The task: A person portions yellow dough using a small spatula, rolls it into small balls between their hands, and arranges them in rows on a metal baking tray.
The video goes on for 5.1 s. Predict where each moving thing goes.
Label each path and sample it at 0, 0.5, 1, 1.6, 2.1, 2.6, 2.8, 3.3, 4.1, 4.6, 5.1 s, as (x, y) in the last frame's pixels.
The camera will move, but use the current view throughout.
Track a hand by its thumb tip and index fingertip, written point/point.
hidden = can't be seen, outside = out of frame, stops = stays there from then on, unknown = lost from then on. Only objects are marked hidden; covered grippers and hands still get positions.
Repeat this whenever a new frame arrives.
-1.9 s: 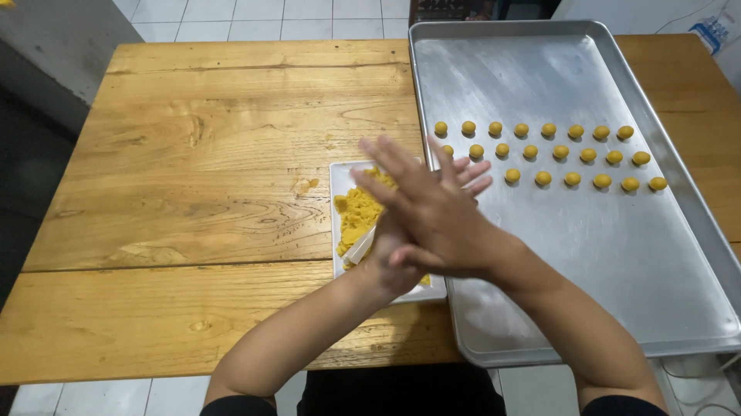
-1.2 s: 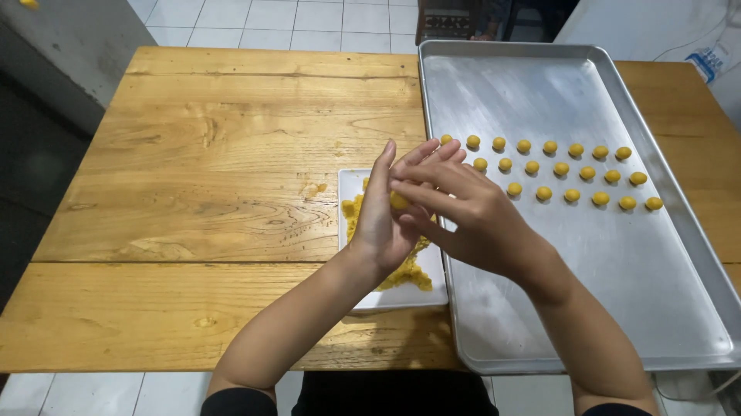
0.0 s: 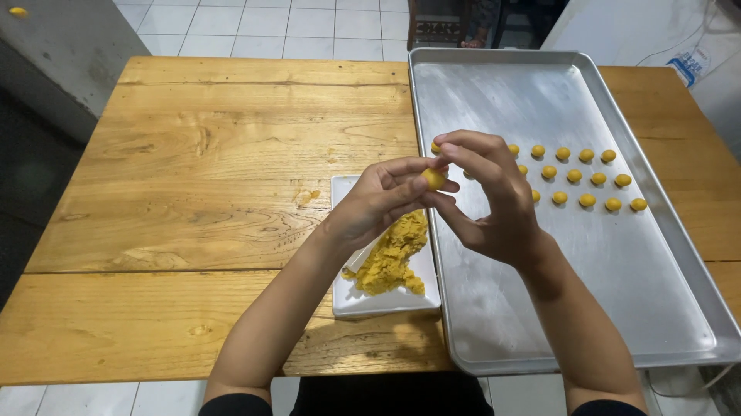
small translucent plastic spatula: (366, 251) (366, 251) (366, 251) (366, 251) (366, 251) (366, 251) (366, 251) (366, 251) (394, 210) (387, 188) (377, 222)
yellow dough ball: (433, 178) (430, 179) (425, 176) (423, 178) (420, 178) (421, 180) (497, 137) (481, 191) stops
left hand: (426, 184)/(449, 163) (426, 181)/(445, 158) (417, 177)/(433, 146) (414, 172)/(430, 148) (410, 168)/(427, 146) (409, 174)/(436, 144) (400, 173)/(434, 136) (428, 171)/(442, 151) (374, 242)/(376, 230) (378, 208)/(376, 194) (368, 245)/(374, 235)
right hand: (424, 192)/(445, 153) (422, 190)/(441, 146) (421, 181)/(418, 154) (416, 187)/(414, 152) (412, 190)/(409, 157) (418, 191)/(418, 153) (497, 147)/(504, 123) (482, 197)/(480, 184) (413, 290)/(411, 271) (414, 281)/(407, 277) (420, 253)/(406, 223)

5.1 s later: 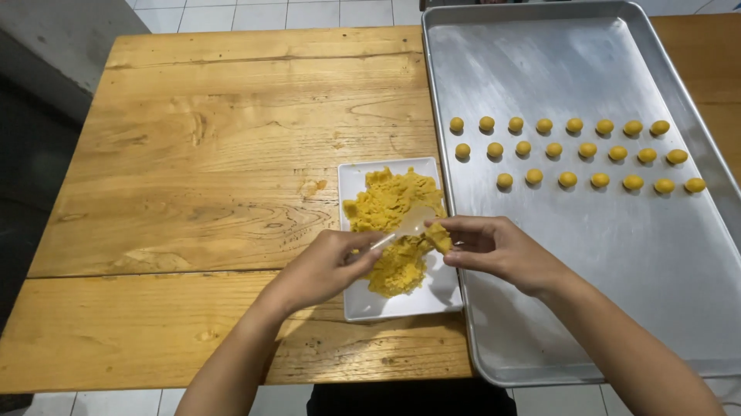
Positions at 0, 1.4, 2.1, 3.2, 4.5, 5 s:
small translucent plastic spatula: (391, 236) (404, 257) (405, 260) (418, 253) (404, 218) (377, 280)
yellow dough ball: (438, 236) (440, 233) (443, 233) (446, 227) hidden (453, 234)
left hand: (382, 253)/(389, 239) (400, 270)/(411, 247) (402, 274)/(411, 252) (414, 273)/(423, 244) (392, 230)/(384, 191) (357, 229)/(380, 156)
right hand: (441, 263)/(424, 226) (431, 243)/(422, 226) (439, 234)/(425, 228) (437, 237)/(439, 211) (430, 263)/(428, 258) (442, 246)/(442, 221)

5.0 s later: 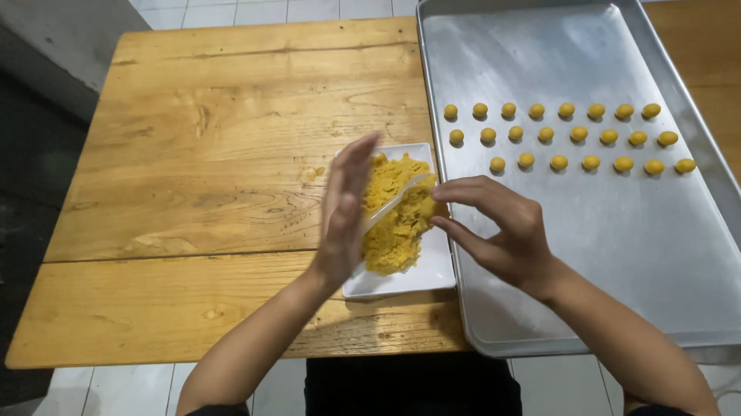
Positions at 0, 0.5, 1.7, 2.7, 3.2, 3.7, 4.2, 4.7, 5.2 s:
yellow dough ball: (440, 208) (390, 188) hidden hidden hidden hidden hidden hidden hidden
left hand: (349, 201)/(371, 137) (368, 114)/(418, 104) (368, 222)/(399, 137) (429, 178)/(487, 171) (393, 182)/(452, 158) (419, 164)/(460, 137) (390, 156)/(444, 130) (379, 158)/(430, 124) (407, 152)/(474, 131)
right hand: (431, 221)/(429, 195) (392, 218)/(405, 162) (362, 294)/(336, 195) (354, 317)/(311, 229) (393, 257)/(340, 189) (395, 245)/(359, 152) (386, 247)/(343, 171) (385, 255)/(340, 179) (381, 269)/(332, 195)

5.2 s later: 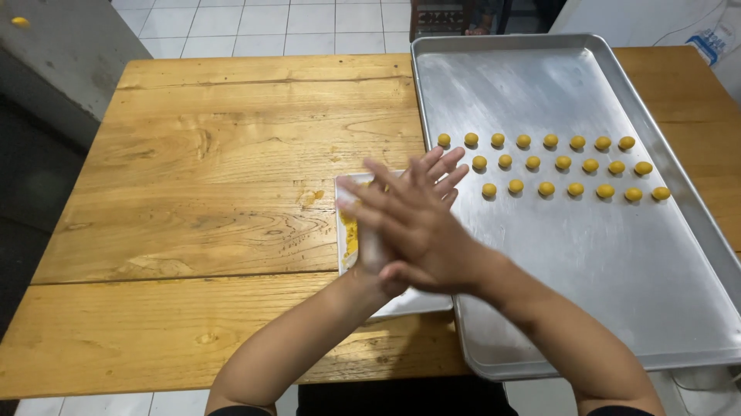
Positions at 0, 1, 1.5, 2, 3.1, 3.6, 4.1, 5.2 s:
left hand: (406, 170)/(467, 152) (395, 199)/(459, 176) (413, 196)/(467, 190) (429, 221)/(452, 181) (421, 202)/(459, 180) (434, 198)/(474, 183) (435, 203)/(474, 186) (420, 186)/(451, 164)
right hand: (384, 276)/(338, 208) (366, 314)/(322, 238) (366, 310)/(323, 240) (378, 311)/(325, 232) (383, 266)/(348, 189) (388, 265)/(355, 186) (391, 260)/(362, 179) (384, 266)/(350, 189)

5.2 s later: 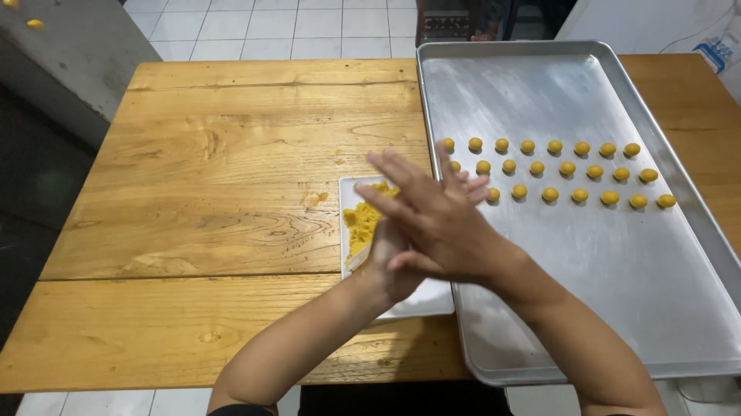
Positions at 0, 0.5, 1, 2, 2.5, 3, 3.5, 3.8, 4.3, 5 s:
yellow dough ball: hidden hidden hidden (410, 196) (429, 186) (427, 190) stops
left hand: (424, 188)/(454, 166) (425, 200)/(470, 172) (442, 218)/(469, 176) (400, 149)/(463, 140) (430, 191)/(451, 165) (424, 188)/(446, 162) (422, 189)/(440, 157) (410, 186)/(448, 149) (415, 182)/(446, 153) (415, 188)/(441, 137)
right hand: (387, 266)/(355, 189) (385, 269)/(352, 194) (383, 273)/(350, 193) (401, 198)/(409, 181) (417, 195)/(444, 169) (412, 196)/(434, 176) (415, 190)/(433, 179) (415, 186)/(434, 176) (415, 191)/(435, 180) (415, 188)/(431, 182)

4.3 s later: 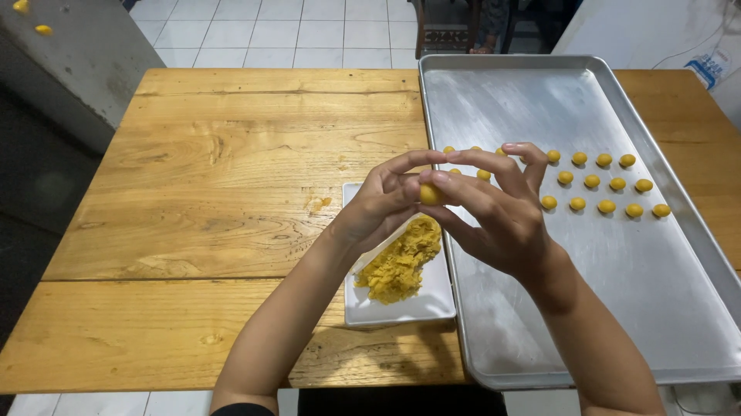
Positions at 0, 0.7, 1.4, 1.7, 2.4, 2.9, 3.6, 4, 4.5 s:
small translucent plastic spatula: (383, 244) (383, 244) (383, 244) (383, 244) (405, 221) (413, 192) (374, 214) (371, 215) (379, 221)
yellow dough ball: (431, 194) (427, 193) (471, 185) (462, 199) stops
left hand: (419, 186)/(448, 159) (418, 191)/(443, 144) (423, 164)/(435, 144) (430, 172)/(449, 152) (383, 257)/(382, 235) (396, 214)/(396, 201) (377, 239)/(376, 207) (375, 241)/(373, 211) (381, 245)/(377, 216)
right hand: (418, 195)/(438, 184) (418, 192)/(434, 186) (468, 189)/(464, 186) (466, 201)/(468, 200) (453, 182)/(449, 163) (442, 253)/(427, 235) (439, 337)/(423, 230) (431, 332)/(425, 236) (432, 330)/(429, 242)

